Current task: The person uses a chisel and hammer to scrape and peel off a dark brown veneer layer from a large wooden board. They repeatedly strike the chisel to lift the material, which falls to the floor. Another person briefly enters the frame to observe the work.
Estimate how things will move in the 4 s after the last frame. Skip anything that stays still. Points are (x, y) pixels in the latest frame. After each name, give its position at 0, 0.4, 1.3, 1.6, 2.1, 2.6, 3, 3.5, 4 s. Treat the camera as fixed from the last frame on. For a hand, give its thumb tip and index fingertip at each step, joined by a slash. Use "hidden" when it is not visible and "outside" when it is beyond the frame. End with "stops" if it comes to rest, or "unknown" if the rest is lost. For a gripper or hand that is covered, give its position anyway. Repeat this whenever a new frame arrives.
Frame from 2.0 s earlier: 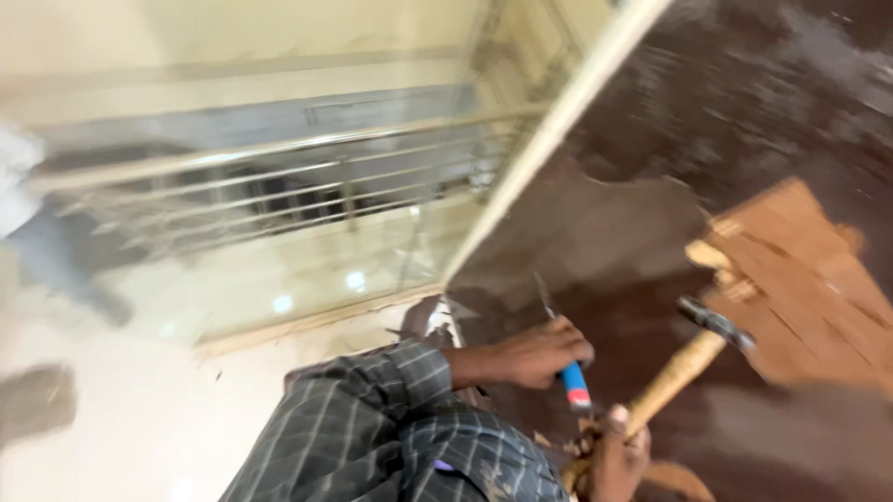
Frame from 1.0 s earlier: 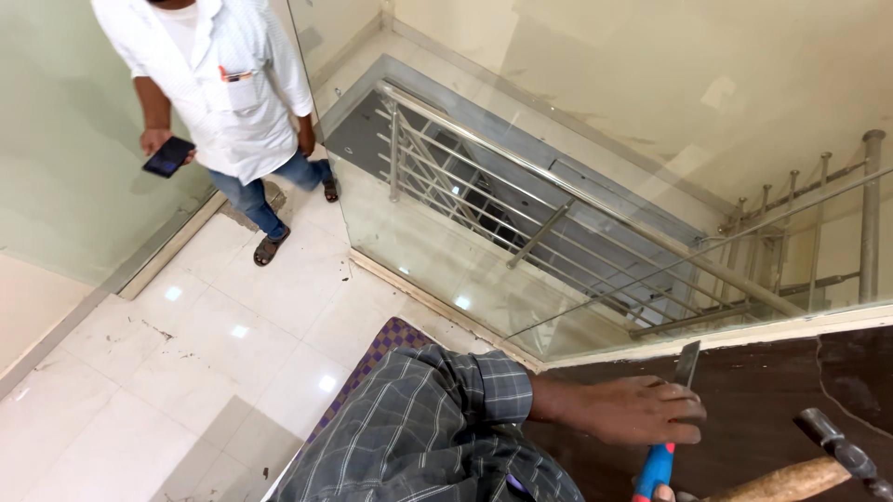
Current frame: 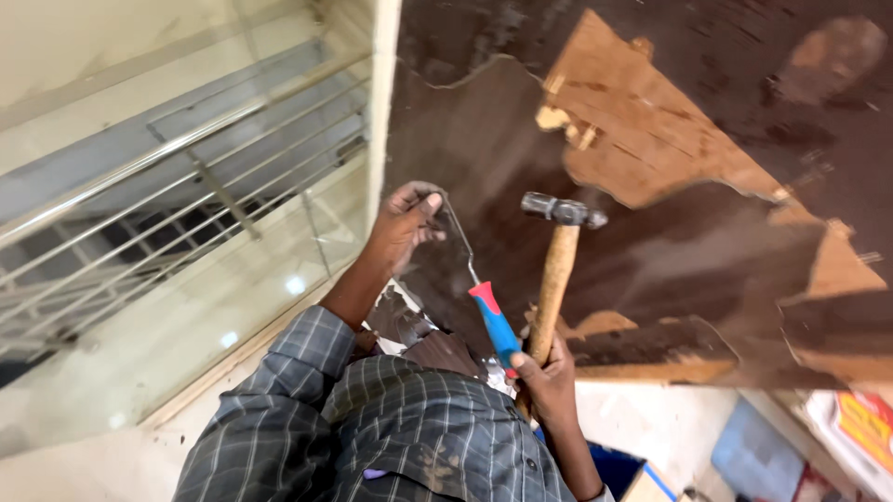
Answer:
ball-peen hammer with wooden handle: (553, 289) (590, 331) (591, 279) (619, 288) (621, 254) (633, 241) (633, 215) (637, 200) (631, 159)
chisel with blue and red handle: (483, 296) (520, 322) (534, 267) (599, 179) (634, 57) (626, 83) (636, 73) (622, 72) (630, 58)
left hand: (434, 197)/(438, 195) (482, 213)/(482, 214) (534, 282)/(541, 287) (582, 195)/(615, 171) (618, 99)/(649, 66) (604, 109)/(645, 70) (611, 96)/(647, 58) (607, 99)/(638, 67) (626, 90)/(654, 53)
right hand: (514, 352)/(524, 333) (537, 382)/(551, 370) (546, 310)/(555, 304) (576, 299)/(562, 305) (578, 272)/(567, 279) (584, 262)/(574, 264) (585, 241)/(579, 244) (576, 236)/(573, 243) (584, 205)/(588, 219)

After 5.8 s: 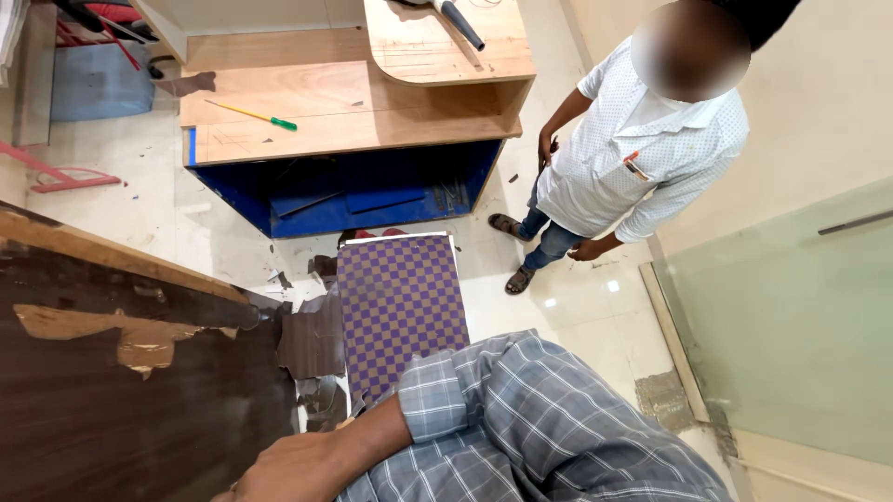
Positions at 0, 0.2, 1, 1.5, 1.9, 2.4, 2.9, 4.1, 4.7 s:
ball-peen hammer with wooden handle: hidden hidden outside (250, 405) (221, 399) (173, 309) (275, 294) (351, 340) (370, 350)
chisel with blue and red handle: hidden hidden hidden outside outside (265, 428) (281, 410) (380, 402) (287, 402)
right hand: outside outside outside (301, 413)/(303, 390) (269, 406)/(284, 388) (180, 316)/(196, 336) (255, 272)/(252, 288) (332, 336)/(337, 342) (338, 336)/(334, 352)

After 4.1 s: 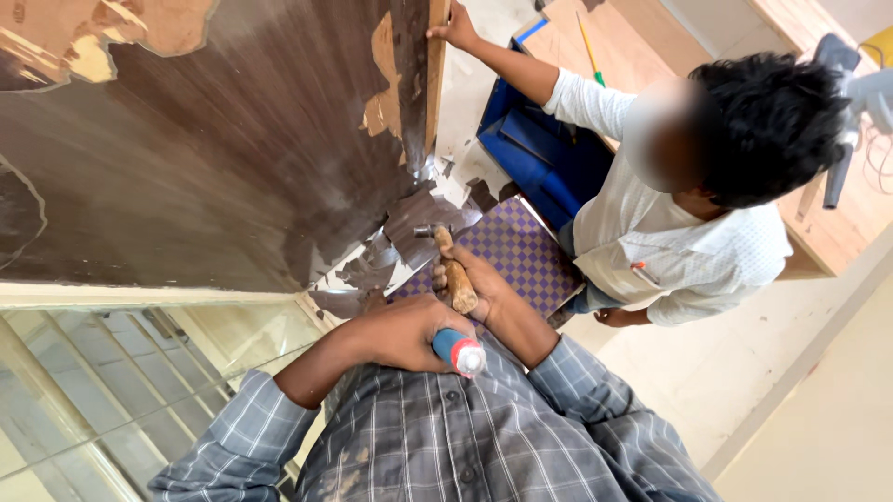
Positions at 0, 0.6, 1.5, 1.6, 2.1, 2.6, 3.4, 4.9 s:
ball-peen hammer with wooden handle: (452, 265) (456, 285) (428, 238) (406, 211) (335, 159) (187, 95) (26, 86) outside
chisel with blue and red handle: (448, 344) (392, 273) outside outside outside outside outside outside
left hand: (455, 374)/(467, 356) (416, 297)/(398, 254) (16, 198)/outside outside outside outside outside outside
right hand: (444, 249)/(442, 256) (446, 252)/(431, 259) (422, 242)/(420, 245) (408, 233)/(404, 230) (343, 215)/(341, 204) (251, 194)/(257, 176) (138, 167)/(180, 143) (72, 161)/(108, 108)

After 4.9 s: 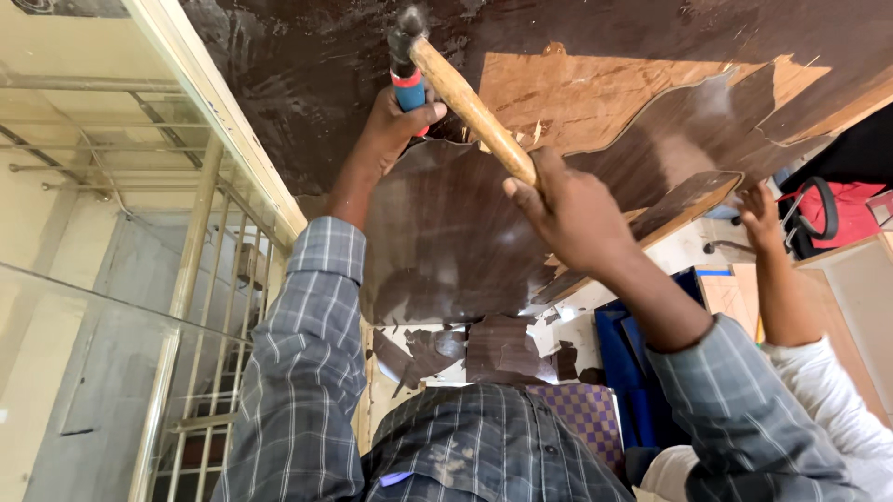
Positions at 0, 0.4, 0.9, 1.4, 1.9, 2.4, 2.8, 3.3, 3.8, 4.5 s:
ball-peen hammer with wooden handle: (477, 119) (474, 128) (503, 259) (508, 298) (500, 312) (507, 311) (611, 262) (633, 237) (624, 237) (599, 230)
chisel with blue and red handle: (410, 98) (411, 113) (429, 244) (411, 286) (424, 143) (480, 131) (493, 111) (503, 132) (519, 132) (524, 133)
left hand: (441, 112)/(429, 109) (440, 127)/(427, 125) (458, 257)/(439, 239) (432, 294)/(420, 271) (468, 158)/(449, 146) (511, 151)/(498, 124) (521, 140)/(520, 100) (529, 158)/(534, 114) (544, 157)/(548, 112) (550, 160)/(555, 123)
right hand: (507, 181)/(537, 169) (501, 192)/(525, 175) (515, 309)/(524, 324) (515, 349)/(514, 355) (512, 362)/(516, 361) (520, 360)/(524, 368) (591, 313)/(584, 319) (604, 306)/(608, 294) (595, 302)/(607, 286) (590, 295)/(592, 288)

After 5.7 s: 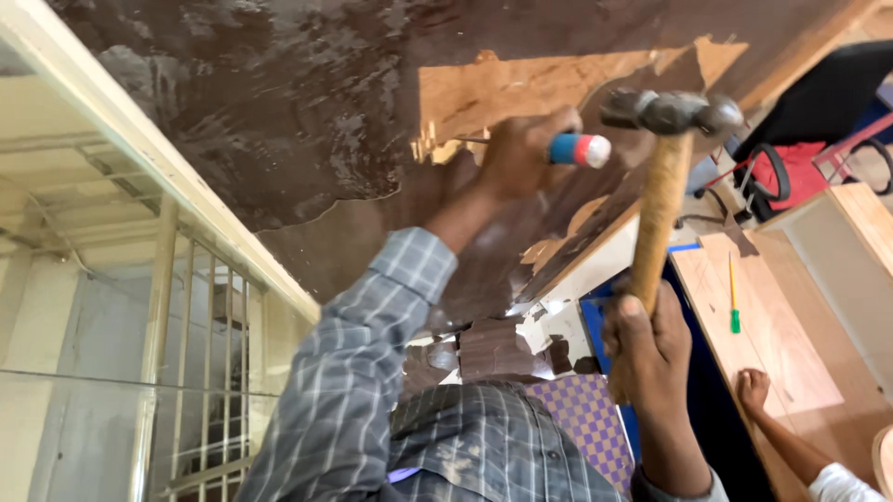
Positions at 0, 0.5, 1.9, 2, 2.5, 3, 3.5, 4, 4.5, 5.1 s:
ball-peen hammer with wooden handle: (656, 230) (665, 249) (718, 265) (713, 263) (663, 257) (686, 247) (630, 290) (574, 341) (588, 335) (602, 335)
chisel with blue and red handle: (551, 148) (565, 147) (563, 153) (562, 154) (559, 147) (560, 143) (539, 160) (493, 239) (500, 240) (520, 237)
left hand: (582, 151)/(574, 132) (601, 140)/(583, 131) (603, 148)/(578, 141) (602, 149)/(577, 143) (601, 144)/(574, 136) (589, 140)/(574, 129) (560, 178)/(550, 145) (509, 247)/(499, 242) (521, 253)/(510, 248) (554, 251)/(557, 234)
right hand: (628, 297)/(618, 293) (640, 305)/(625, 300) (671, 314)/(653, 313) (669, 317)/(651, 316) (640, 311)/(629, 311) (661, 304)/(647, 304) (601, 340)/(601, 324) (569, 402)/(576, 391) (584, 395)/(593, 387) (597, 392)/(608, 383)

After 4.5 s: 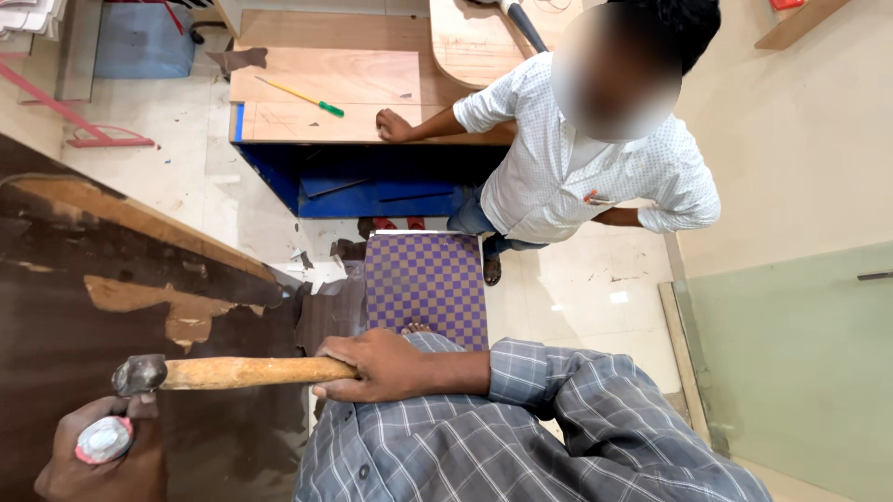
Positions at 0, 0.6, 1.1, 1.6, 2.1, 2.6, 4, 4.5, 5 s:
ball-peen hammer with wooden handle: (258, 371) (259, 360) (251, 357) (241, 355) (251, 348) (259, 345) (266, 346) (266, 342) (268, 331)
chisel with blue and red handle: (107, 441) (92, 438) (71, 430) (45, 431) (79, 417) (87, 405) (95, 396) (93, 392) (96, 379)
left hand: (143, 406)/(129, 421) (137, 385)/(118, 369) (150, 374)/(119, 334) (120, 370)/(87, 329) (156, 351)/(122, 322) (151, 352)/(132, 348) (166, 341)/(130, 311) (158, 355)/(137, 358) (168, 333)/(128, 332)
right hand: (321, 396)/(325, 368) (319, 385)/(321, 357) (319, 384)/(316, 355) (291, 384)/(297, 348) (296, 382)/(302, 348) (301, 379)/(307, 345) (310, 381)/(311, 347) (312, 375)/(314, 341) (313, 366)/(316, 331)

